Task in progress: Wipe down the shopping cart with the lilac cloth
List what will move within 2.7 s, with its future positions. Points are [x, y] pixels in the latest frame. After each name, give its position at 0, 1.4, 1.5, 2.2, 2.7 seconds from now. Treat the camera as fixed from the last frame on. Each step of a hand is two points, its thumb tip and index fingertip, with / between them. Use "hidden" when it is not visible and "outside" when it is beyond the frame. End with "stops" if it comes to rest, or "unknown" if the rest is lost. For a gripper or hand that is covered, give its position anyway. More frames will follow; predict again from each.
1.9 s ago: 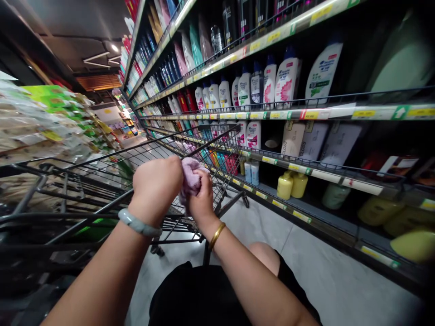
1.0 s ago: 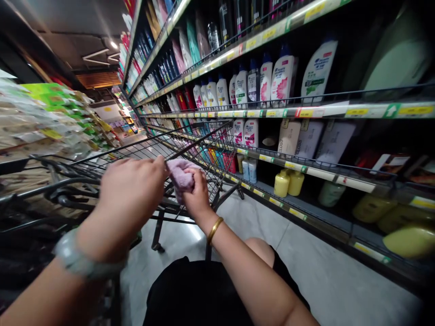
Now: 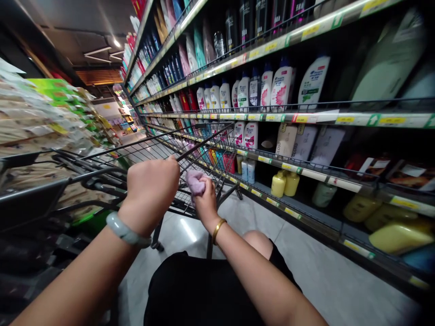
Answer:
lilac cloth: [195, 183] [189, 180] [188, 177] [177, 180] [173, 184]
black wire shopping cart: [167, 168] [179, 161] [177, 162] [168, 164] [169, 163]
left hand: [174, 164]/[168, 172] [174, 160]/[168, 166] [175, 159]/[164, 167] [168, 178]/[174, 164] [146, 180]/[157, 163]
right hand: [195, 194]/[196, 183] [192, 189]/[192, 178] [189, 188]/[189, 175] [186, 191]/[183, 179] [180, 194]/[175, 183]

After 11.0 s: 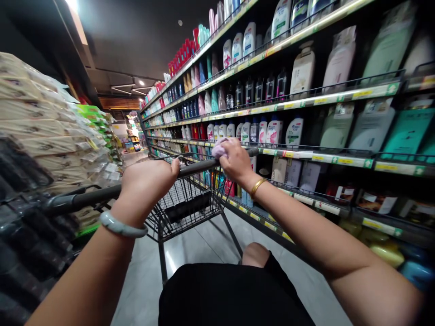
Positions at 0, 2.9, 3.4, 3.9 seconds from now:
lilac cloth: [220, 149] [155, 166] [181, 163] [201, 163]
black wire shopping cart: [180, 195] hidden [164, 193] [173, 189]
right hand: [224, 154]/[220, 148] [147, 176]/[150, 161] [178, 159]/[178, 159] [196, 168]/[195, 156]

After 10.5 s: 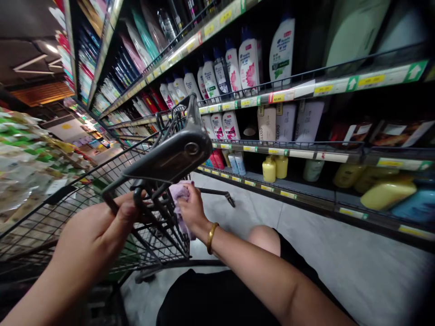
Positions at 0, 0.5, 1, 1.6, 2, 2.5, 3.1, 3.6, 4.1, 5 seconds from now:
lilac cloth: [180, 197] [203, 201] [209, 185] [197, 170] [200, 147] [200, 170] [206, 161] [202, 179] [170, 170] [171, 167]
black wire shopping cart: hidden [123, 230] [110, 220] [110, 220] [113, 215] [132, 195] [134, 191] [128, 193] [119, 196] [109, 209]
right hand: [180, 200]/[179, 186] [189, 178]/[190, 175] [206, 172]/[205, 166] [204, 184]/[190, 175] [206, 160]/[191, 151] [203, 174]/[193, 168] [209, 175]/[200, 169] [207, 185]/[197, 181] [183, 174]/[167, 169] [180, 174]/[164, 167]

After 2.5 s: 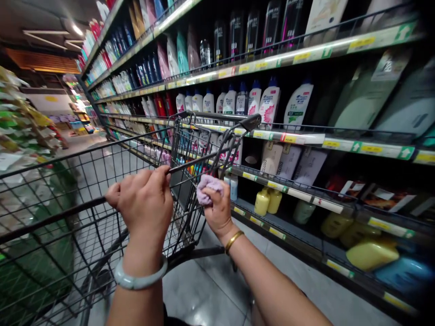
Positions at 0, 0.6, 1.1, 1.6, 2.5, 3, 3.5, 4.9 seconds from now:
lilac cloth: [209, 189] [214, 180] [204, 199] [178, 181] [180, 178] [179, 174] [201, 179] [193, 182]
black wire shopping cart: [126, 204] [129, 197] [120, 199] [107, 201] [84, 215] [71, 218] [77, 219] [112, 197]
left hand: [168, 177]/[169, 169] [181, 174]/[174, 164] [177, 175]/[175, 162] [145, 179]/[147, 178] [117, 185]/[122, 189] [128, 186]/[134, 184] [145, 187]/[148, 175] [158, 185]/[153, 167]
right hand: [210, 195]/[202, 185] [213, 196]/[206, 187] [207, 207]/[198, 200] [190, 189]/[176, 179] [186, 189]/[173, 177] [181, 185]/[168, 173] [202, 179]/[204, 164] [191, 188]/[194, 175]

